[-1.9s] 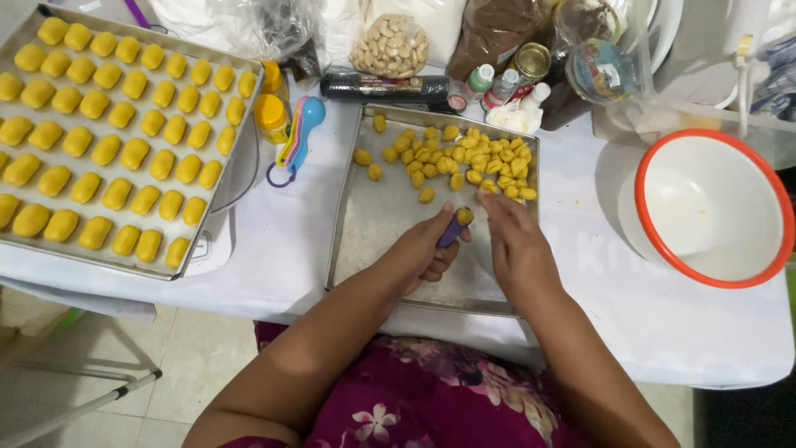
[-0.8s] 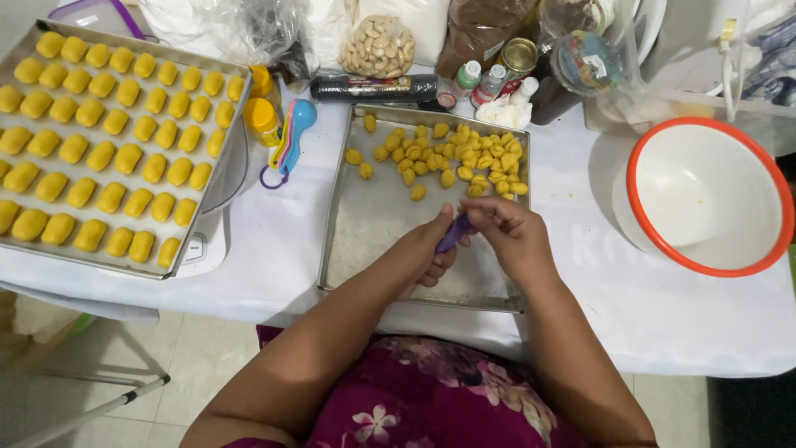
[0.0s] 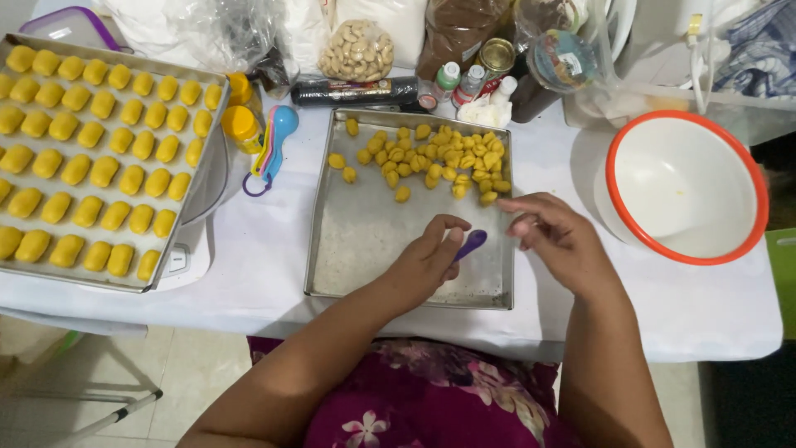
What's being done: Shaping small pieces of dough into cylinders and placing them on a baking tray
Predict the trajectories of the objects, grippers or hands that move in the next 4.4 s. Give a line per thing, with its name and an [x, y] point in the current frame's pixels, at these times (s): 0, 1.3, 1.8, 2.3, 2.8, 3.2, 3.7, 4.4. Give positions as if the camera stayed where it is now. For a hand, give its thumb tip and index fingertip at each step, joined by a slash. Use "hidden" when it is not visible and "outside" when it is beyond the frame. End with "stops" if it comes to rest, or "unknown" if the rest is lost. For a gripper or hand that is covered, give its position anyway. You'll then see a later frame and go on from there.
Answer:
purple measuring spoon: [469, 245] [643, 181] stops
square metal tray with small dough pieces: [414, 208] [412, 207] [415, 210] [410, 245] [422, 286] [448, 149] [400, 170] [459, 224]
small scooped yellow dough piece: [488, 198] [488, 198] [491, 198] [518, 249] [519, 347] hidden hidden hidden
left hand: [453, 230]/[468, 236] [320, 202]/[309, 197] [323, 204]/[319, 193] [305, 187]/[319, 177] [363, 146]/[381, 138] [388, 303]/[405, 255] [286, 198]/[330, 193] [380, 198]/[371, 202]
right hand: [516, 227]/[506, 202] [524, 186]/[529, 176] [513, 207]/[518, 207] [657, 155]/[592, 164] [545, 192]/[521, 197] [592, 192]/[545, 174] [600, 219]/[648, 195] [467, 245]/[461, 238]

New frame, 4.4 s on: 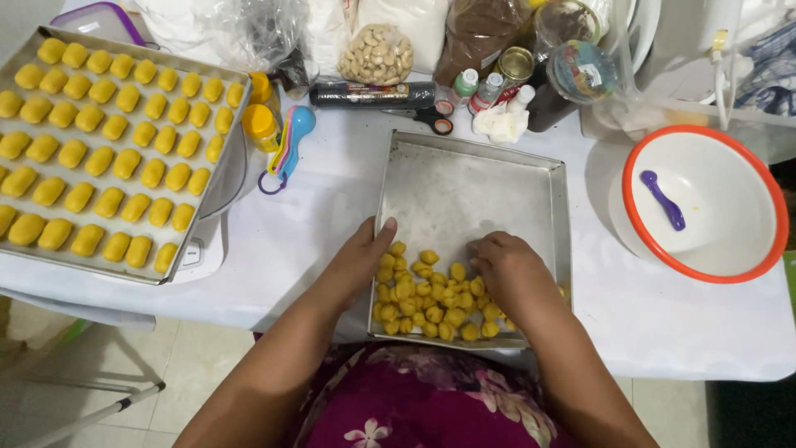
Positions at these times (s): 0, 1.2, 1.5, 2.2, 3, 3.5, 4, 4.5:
small smooth yellow dough piece: hidden hidden [418, 217] hidden hidden hidden [405, 217] [402, 213]
left hand: [397, 211]/[385, 213] [357, 151]/[428, 132] [356, 150]/[431, 131] [338, 148]/[403, 122] [368, 155]/[438, 143] [349, 146]/[419, 128] [366, 150]/[439, 143] [367, 151]/[432, 140]
right hand: [478, 259]/[472, 252] [421, 252]/[413, 206] [421, 242]/[417, 196] [404, 264]/[388, 221] [404, 246]/[397, 195] [389, 288]/[373, 242] [409, 260]/[400, 214] [406, 259]/[399, 210]

